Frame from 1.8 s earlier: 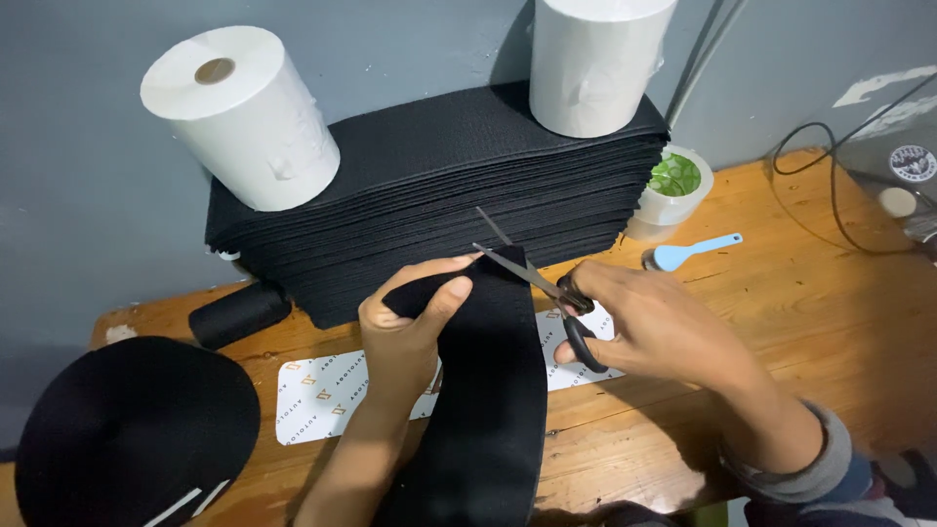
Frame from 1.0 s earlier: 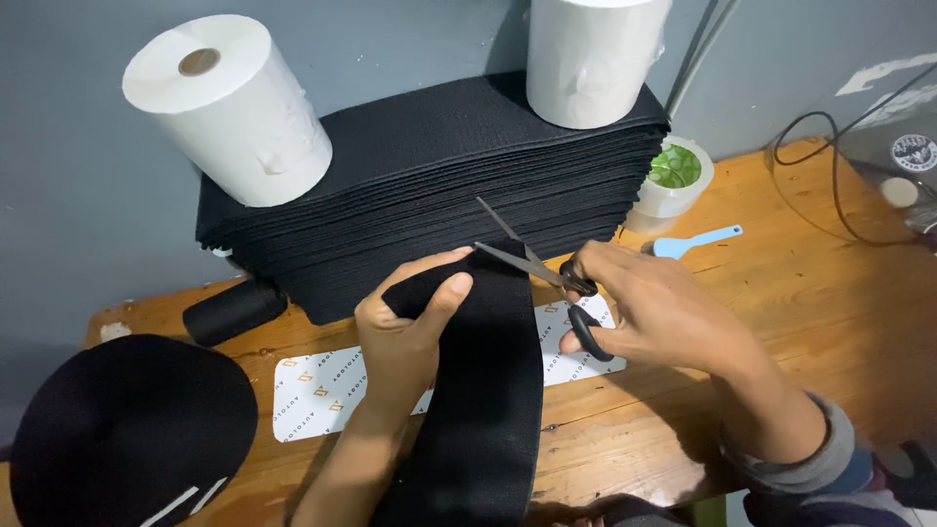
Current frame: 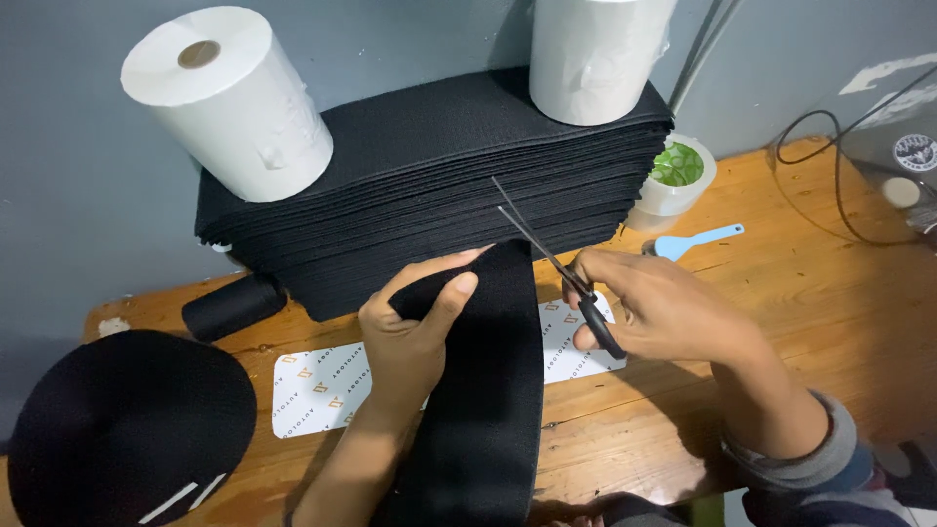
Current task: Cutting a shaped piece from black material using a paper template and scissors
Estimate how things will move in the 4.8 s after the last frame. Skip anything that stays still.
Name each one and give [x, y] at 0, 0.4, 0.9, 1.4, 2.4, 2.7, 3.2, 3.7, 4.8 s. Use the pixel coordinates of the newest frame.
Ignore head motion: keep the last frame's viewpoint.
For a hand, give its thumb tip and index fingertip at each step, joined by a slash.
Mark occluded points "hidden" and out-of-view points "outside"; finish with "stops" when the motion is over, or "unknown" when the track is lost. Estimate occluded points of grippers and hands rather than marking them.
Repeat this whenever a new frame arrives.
black-handled scissors: [564, 274] [556, 271] [555, 270] [553, 270] [551, 269] [554, 272] [607, 220] [616, 224] [548, 276]
long black fabric strip: [479, 401] [479, 403] [479, 404] [481, 404] [481, 402] [482, 401] [483, 406] [491, 413] [499, 442]
left hand: [474, 269]/[471, 257] [475, 271]/[472, 257] [477, 272]/[474, 258] [478, 271]/[473, 260] [473, 270]/[468, 256] [475, 273]/[470, 259] [486, 277]/[477, 260] [525, 302]/[499, 258] [541, 363]/[527, 254]
right hand: [557, 346]/[585, 303] [556, 338]/[587, 296] [557, 336]/[586, 297] [554, 335]/[585, 297] [555, 331]/[585, 299] [559, 333]/[590, 309] [572, 282]/[583, 281] [558, 289]/[562, 283] [583, 301]/[583, 291]

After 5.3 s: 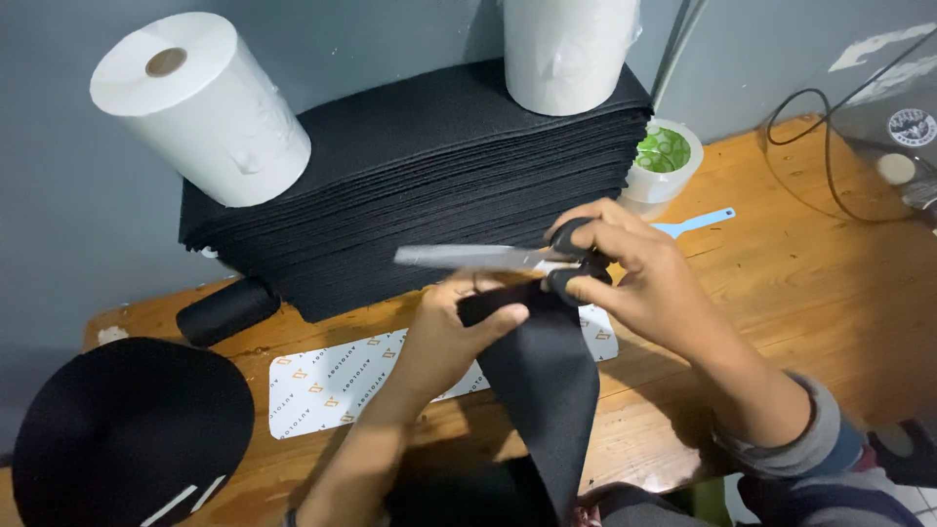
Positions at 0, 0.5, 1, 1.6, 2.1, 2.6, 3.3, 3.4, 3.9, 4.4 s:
black-handled scissors: [527, 261] [520, 276] [545, 246] [535, 286] [532, 291] stops
long black fabric strip: [546, 403] [520, 406] [510, 415] [492, 416] [494, 415] stops
left hand: [537, 303]/[520, 289] [511, 294]/[500, 259] [508, 294]/[496, 289] [476, 280]/[466, 271] [468, 279]/[469, 269] [469, 283]/[471, 275] [473, 280]/[470, 290] stops
right hand: [555, 280]/[563, 263] [551, 295]/[559, 288] [538, 306]/[560, 295] [555, 349]/[577, 297] [551, 354]/[574, 300] [546, 358]/[569, 305] [545, 346]/[565, 303] stops

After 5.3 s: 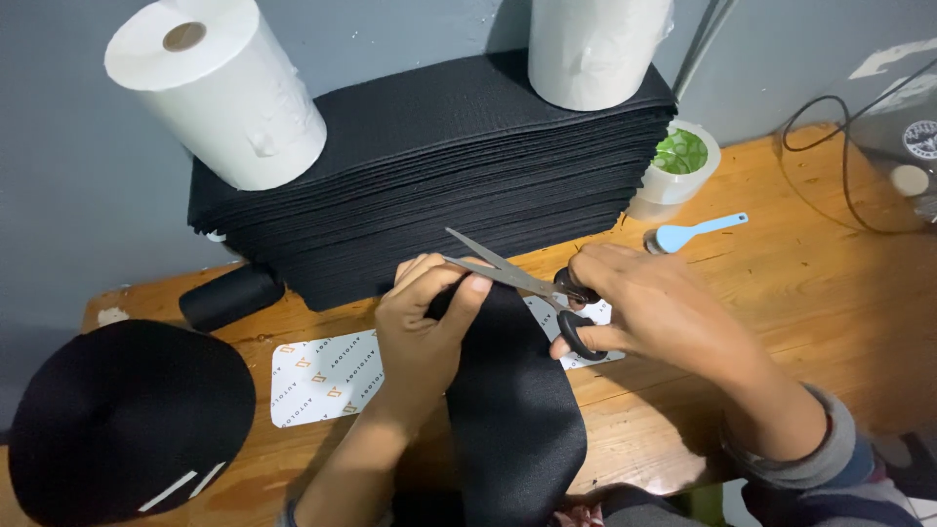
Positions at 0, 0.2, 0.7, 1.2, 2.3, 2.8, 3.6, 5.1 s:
black-handled scissors: [540, 288] [541, 287] [607, 220] [624, 228] hidden [795, 132] [568, 201] [627, 228]
long black fabric strip: [515, 416] [516, 416] [517, 411] [525, 390] [668, 250] [558, 343] [573, 335] [551, 335]
left hand: [487, 273]/[482, 293] [487, 269]/[484, 286] [493, 273]/[491, 269] [515, 289]/[438, 208] [499, 392]/[472, 404] [356, 473]/[351, 353] [531, 321]/[526, 266] [549, 290]/[556, 266]
right hand: [556, 351]/[584, 307] [555, 347]/[585, 307] [574, 294]/[597, 274] [559, 287]/[566, 255] [914, 94]/[895, 132] [730, 176]/[768, 139] [580, 253]/[577, 247] [572, 268]/[585, 251]

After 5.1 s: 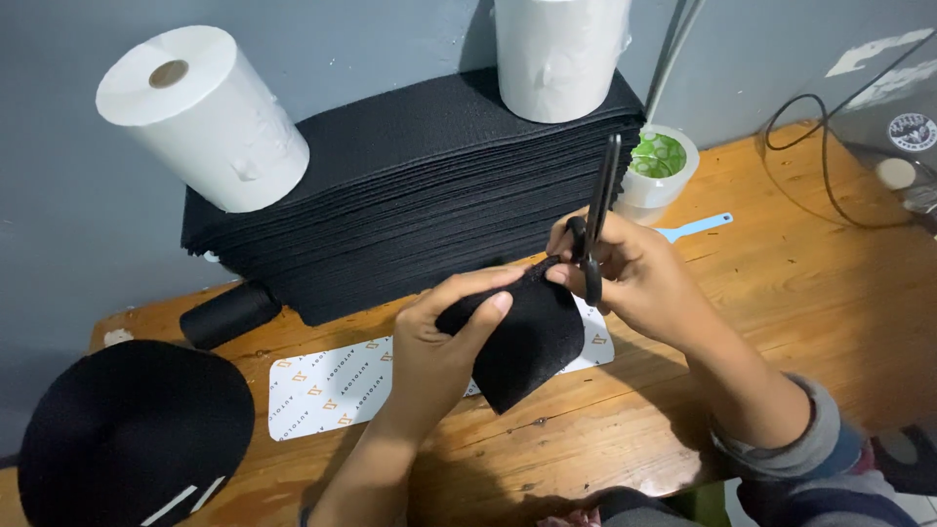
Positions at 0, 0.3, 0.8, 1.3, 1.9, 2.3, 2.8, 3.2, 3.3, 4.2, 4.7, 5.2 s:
black-handled scissors: [594, 231] [576, 228] [557, 256] [554, 257] [551, 261] [551, 262] [551, 259] [552, 260] [551, 260] [556, 255] [607, 202] [641, 183]
long black fabric strip: [524, 337] [513, 329] [508, 321] [506, 319] [505, 315] [504, 315] [504, 315] [506, 315] [506, 315] [505, 311] [515, 310] [533, 338]
left hand: [517, 293]/[522, 271] [488, 285]/[486, 256] [468, 277]/[468, 255] [467, 277]/[467, 255] [468, 273]/[468, 250] [464, 272]/[467, 251] [467, 273]/[472, 253] [468, 274]/[472, 255] [468, 272]/[472, 257] [469, 273]/[474, 252] [485, 281]/[484, 246] [489, 347]/[505, 264]
right hand: [545, 273]/[556, 255] [560, 290]/[592, 262] [577, 321]/[607, 269] [577, 316]/[616, 268] [578, 310]/[609, 266] [578, 311]/[606, 264] [572, 315]/[601, 265] [568, 318]/[600, 265] [573, 311]/[604, 265] [574, 305]/[603, 276] [560, 275]/[565, 257] [567, 261]/[570, 246]

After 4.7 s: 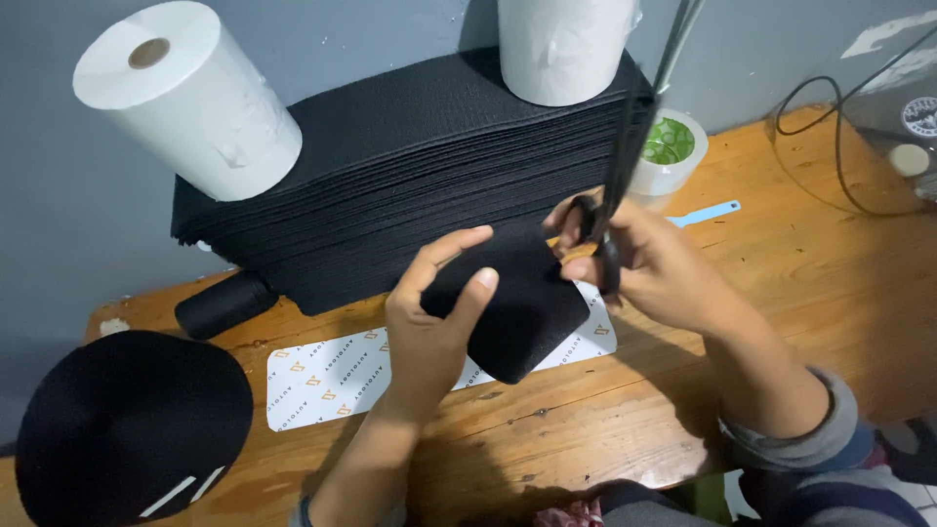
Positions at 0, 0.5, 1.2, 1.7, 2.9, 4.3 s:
black-handled scissors: [615, 190] [651, 169] [578, 201] [563, 259] [542, 273] [536, 273]
long black fabric strip: [517, 303] [535, 332] [534, 384] [537, 387] [526, 388] [528, 382]
left hand: [487, 273]/[485, 236] [490, 343]/[507, 256] [517, 290]/[509, 272] [488, 278]/[488, 267] [479, 276]/[489, 272] [478, 266]/[479, 272]
right hand: [564, 267]/[570, 248] [571, 252]/[575, 236] [528, 267]/[531, 251] [589, 329]/[603, 272] [570, 323]/[586, 282] [570, 321]/[581, 281]

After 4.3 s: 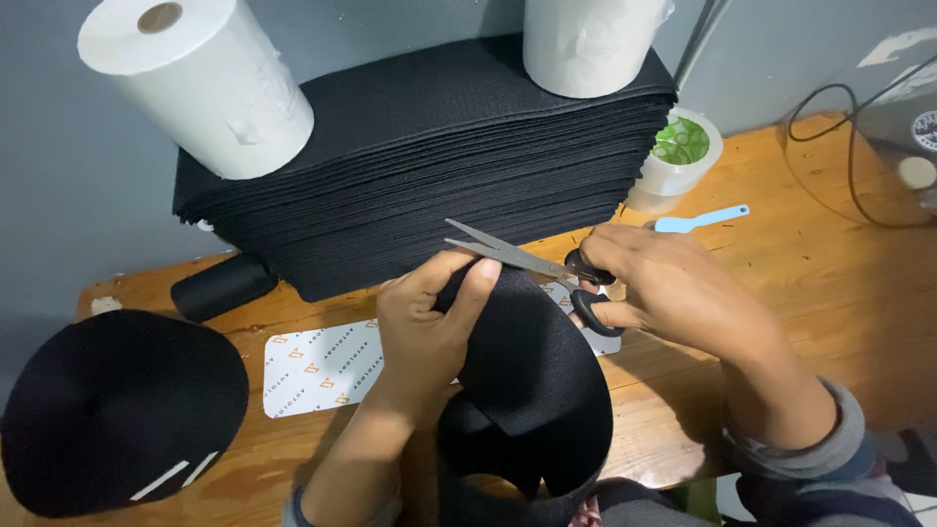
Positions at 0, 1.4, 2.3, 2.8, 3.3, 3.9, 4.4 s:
black-handled scissors: [549, 269] [689, 276] [683, 271] stops
long black fabric strip: [542, 381] [473, 327] [505, 325] [453, 324] [472, 321] [470, 334] [477, 333]
left hand: [495, 259]/[495, 266] [430, 269]/[441, 277] [327, 322]/[404, 334] [318, 300]/[303, 293] [318, 322]/[317, 294] [312, 346]/[312, 322] [318, 344]/[322, 299]
right hand: [580, 320]/[592, 280] [710, 304]/[698, 269] [613, 294]/[621, 294] [603, 351]/[582, 332] [621, 295]/[641, 291] [607, 290]/[607, 279] [593, 301]/[598, 285]

